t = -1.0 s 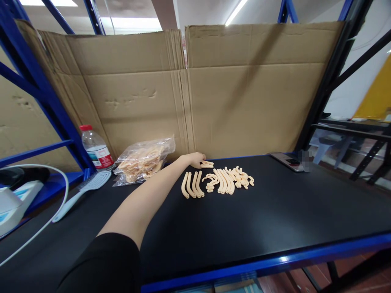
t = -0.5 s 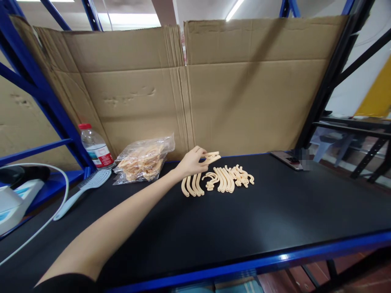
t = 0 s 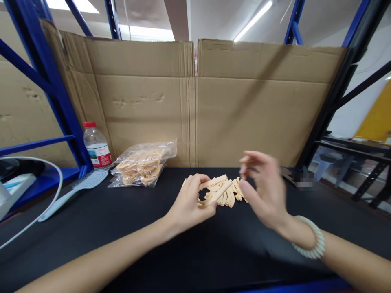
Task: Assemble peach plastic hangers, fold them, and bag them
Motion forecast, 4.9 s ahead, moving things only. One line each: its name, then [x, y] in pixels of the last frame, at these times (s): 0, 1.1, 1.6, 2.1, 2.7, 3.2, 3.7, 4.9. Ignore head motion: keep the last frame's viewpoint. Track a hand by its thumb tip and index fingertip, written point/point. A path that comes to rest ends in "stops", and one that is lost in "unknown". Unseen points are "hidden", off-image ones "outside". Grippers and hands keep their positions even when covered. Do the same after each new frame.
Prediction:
peach folding plastic hanger: [215, 189] [223, 202] [218, 215] [221, 220] [223, 219] [201, 216] [206, 218] [207, 220]
left hand: [213, 203]/[211, 186] [220, 210]/[221, 207] [219, 210]/[220, 217] [220, 214]/[215, 230] [221, 213]/[213, 230] [211, 192]/[215, 197] [212, 202]/[215, 194] [210, 201]/[215, 193]
right hand: [229, 182]/[226, 167] [225, 196]/[226, 194] [222, 207]/[219, 211] [227, 216]/[222, 222] [232, 220]/[230, 226] [246, 174]/[242, 173] [249, 186]/[240, 176] [238, 194]/[233, 187]

